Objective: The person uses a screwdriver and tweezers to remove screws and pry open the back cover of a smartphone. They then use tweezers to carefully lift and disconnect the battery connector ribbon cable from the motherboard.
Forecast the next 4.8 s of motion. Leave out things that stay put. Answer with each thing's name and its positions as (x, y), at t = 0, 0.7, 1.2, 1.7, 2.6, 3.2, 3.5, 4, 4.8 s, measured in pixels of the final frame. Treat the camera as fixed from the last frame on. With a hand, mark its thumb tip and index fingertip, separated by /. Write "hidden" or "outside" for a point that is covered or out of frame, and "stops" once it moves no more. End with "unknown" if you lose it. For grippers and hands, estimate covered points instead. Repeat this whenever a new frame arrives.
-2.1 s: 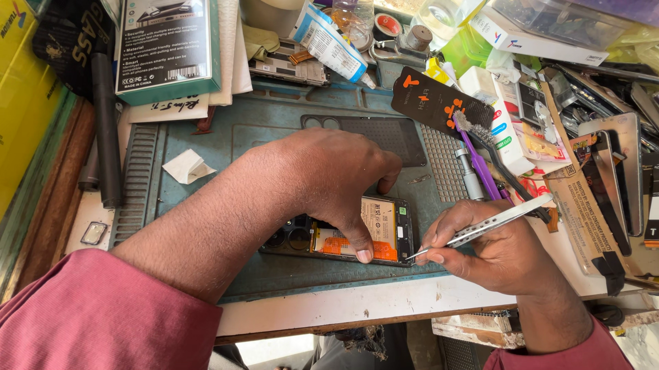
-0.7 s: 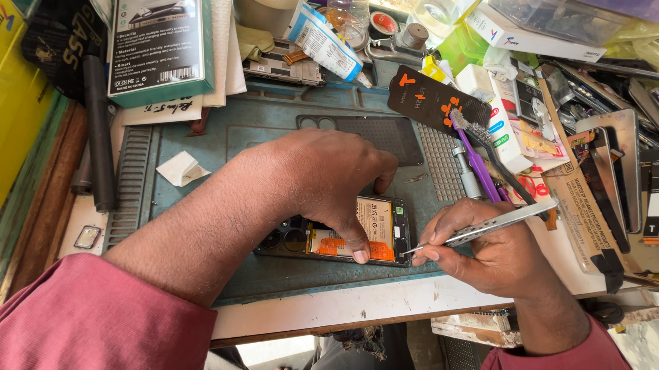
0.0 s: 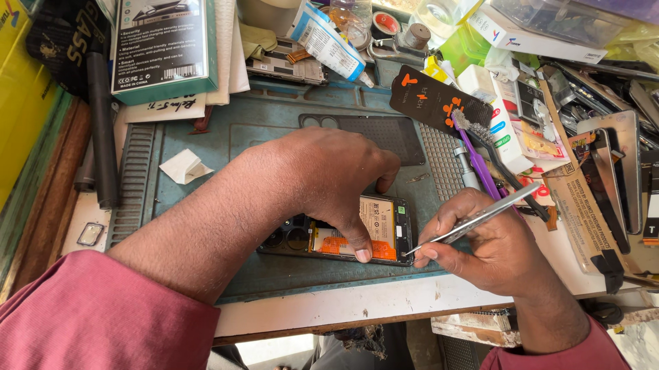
metal tweezers: (476, 219) (472, 217) (482, 225) (477, 224) (472, 223) (495, 218) (460, 255) (498, 215) (493, 237)
opened smartphone with exposed battery: (339, 227) (338, 227) (338, 229) (337, 229) (337, 228) (337, 227) (338, 227) (338, 226) (356, 228)
left hand: (354, 268)/(371, 190) (355, 268)/(371, 190) (356, 269)/(371, 191) (355, 270)/(371, 192) (355, 268)/(371, 191) (354, 267)/(370, 192) (355, 268)/(371, 191) (353, 272)/(365, 196) (373, 275)/(374, 187)
right hand: (433, 251)/(444, 229) (434, 251)/(444, 227) (441, 256)/(454, 239) (436, 256)/(447, 241) (432, 256)/(442, 244) (451, 247)/(448, 242) (444, 267)/(427, 261) (466, 238)/(447, 239) (461, 229)/(475, 193)

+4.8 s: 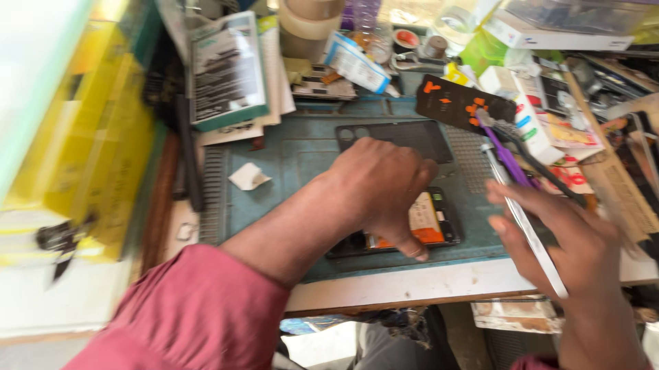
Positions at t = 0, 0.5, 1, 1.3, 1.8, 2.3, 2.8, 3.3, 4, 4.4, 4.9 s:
metal tweezers: (525, 224) (518, 277) (522, 271) (529, 275) (537, 275) (569, 268) (559, 260) (545, 283) (552, 294) (550, 274) (541, 232)
opened smartphone with exposed battery: (396, 222) (403, 230) (407, 234) (408, 236) (407, 234) (413, 235) (408, 231) stops
left hand: (414, 262)/(409, 186) (423, 262)/(420, 193) (423, 221)/(425, 183) (424, 205)/(419, 179) (422, 210)/(414, 180) (428, 269)/(438, 192) (423, 268)/(439, 185) (416, 268)/(444, 181) (419, 270)/(445, 181) (416, 270)/(451, 176) (419, 270)/(451, 182)
right hand: (495, 219)/(503, 184) (491, 254)/(502, 236) (494, 249)/(504, 226) (498, 251)/(507, 226) (505, 251)/(513, 223) (519, 255)/(501, 245) (504, 255)/(500, 249) (491, 264)/(495, 259) (497, 265)/(503, 257) (494, 260)/(493, 253) (494, 246)/(491, 245)

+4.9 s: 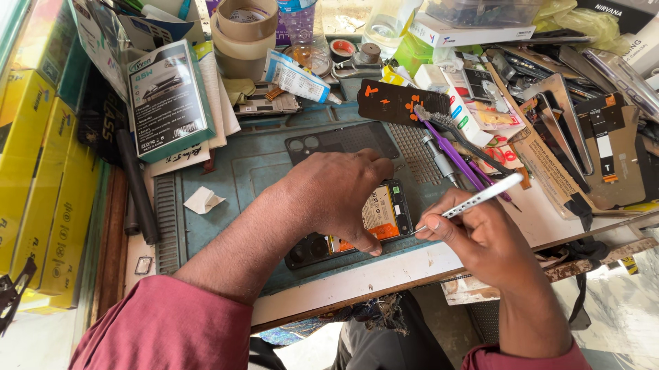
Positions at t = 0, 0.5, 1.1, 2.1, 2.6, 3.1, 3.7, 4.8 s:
metal tweezers: (468, 203) (469, 203) (474, 204) (482, 220) (488, 211) (472, 205) (464, 203) (466, 208)
left hand: (367, 258)/(384, 172) (363, 259)/(384, 169) (366, 257)/(383, 170) (401, 241)/(408, 205) (395, 212)/(394, 211) (376, 273)/(373, 178) (373, 262)/(365, 184) (372, 262)/(366, 184)
right hand: (433, 223)/(431, 223) (435, 219)/(431, 219) (438, 218)/(435, 221) (446, 224)/(446, 211) (455, 216)/(448, 212) (436, 217)/(442, 209) (427, 219)/(433, 207) (429, 220)/(436, 209)

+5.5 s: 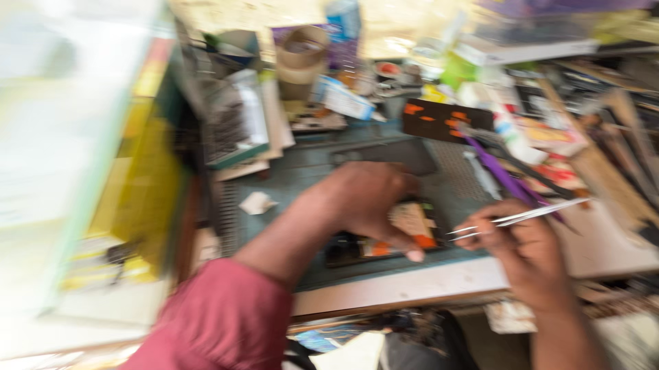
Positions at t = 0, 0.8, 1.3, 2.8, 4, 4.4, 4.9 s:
metal tweezers: (515, 219) (511, 168) (512, 222) (517, 225) (517, 226) (519, 239) (521, 237)
left hand: (413, 264)/(415, 197) (405, 266)/(418, 201) (408, 264)/(430, 189) (406, 264)/(419, 190) (406, 263)/(423, 184) (408, 264)/(420, 189) (407, 262)/(420, 192)
right hand: (480, 223)/(475, 217) (478, 171)/(464, 166) (486, 227)/(481, 231) (479, 233)/(474, 234) (478, 234)/(475, 235) (475, 242)/(478, 237) (476, 244)/(478, 242)

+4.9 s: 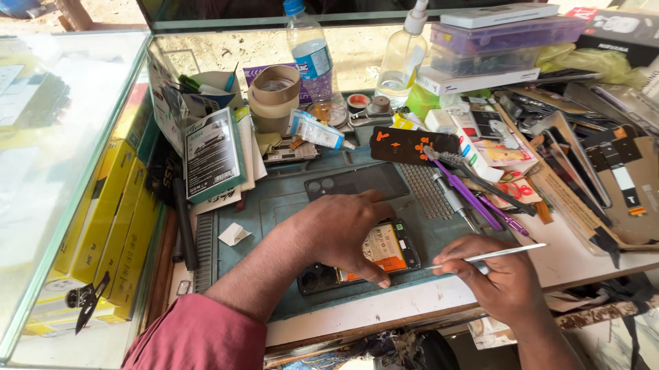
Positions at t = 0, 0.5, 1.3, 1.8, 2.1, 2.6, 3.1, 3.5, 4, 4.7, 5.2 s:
metal tweezers: (486, 256) (487, 245) (480, 191) (481, 202) (486, 199) (481, 215) (479, 221) (468, 234) stops
opened smartphone with exposed battery: (358, 257) (361, 260) (361, 266) (361, 266) (361, 266) (370, 265) stops
left hand: (380, 289)/(389, 219) (382, 284)/(386, 225) (373, 241)/(363, 218) (371, 239)/(368, 217) (371, 240)/(370, 217) (386, 303)/(388, 232) (388, 307)/(388, 228) (386, 306)/(391, 231) stops
right hand: (446, 266)/(448, 264) (457, 256)/(451, 256) (454, 203)/(467, 222) (466, 208)/(467, 224) (476, 206)/(470, 221) (447, 227)/(443, 217) (446, 228)/(443, 218) (442, 235)/(435, 228) stops

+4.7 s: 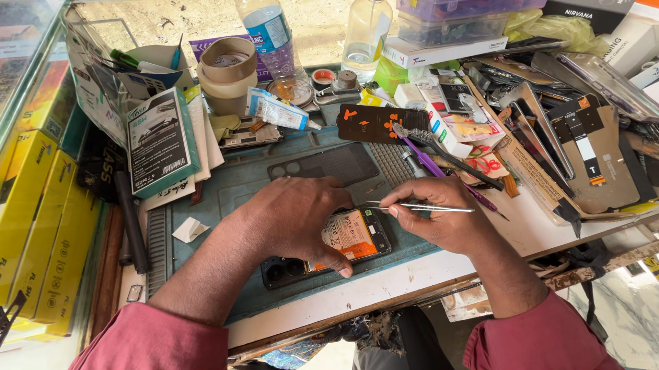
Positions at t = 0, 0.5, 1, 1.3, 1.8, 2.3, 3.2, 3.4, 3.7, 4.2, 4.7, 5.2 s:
metal tweezers: (420, 207) (421, 207) (422, 208) (423, 208) (442, 192) (436, 235) (411, 259) (414, 260) (413, 257) (411, 251) (418, 259) (404, 192)
opened smartphone with exposed battery: (325, 247) (327, 249) (325, 248) (326, 248) (328, 246) (326, 250) (325, 251) (325, 250) (325, 250) (324, 250) (325, 253) (299, 206)
left hand: (341, 284)/(347, 210) (342, 286)/(348, 210) (342, 285)/(347, 210) (342, 284)/(350, 209) (298, 174)/(284, 163) (336, 255)/(331, 207) (337, 268)/(343, 211) (335, 268)/(341, 213) (335, 268)/(344, 210) (339, 274)/(339, 211) (342, 265)/(340, 208) (309, 167)/(302, 168)
right hand: (395, 213)/(387, 205) (395, 213)/(388, 204) (393, 212)/(388, 204) (395, 212)/(389, 205) (412, 192)/(411, 177) (413, 229)/(408, 212) (388, 242)/(389, 227) (390, 246)/(392, 231) (391, 244)/(391, 228) (388, 242)/(389, 224) (392, 241)/(398, 223) (374, 186)/(379, 165)

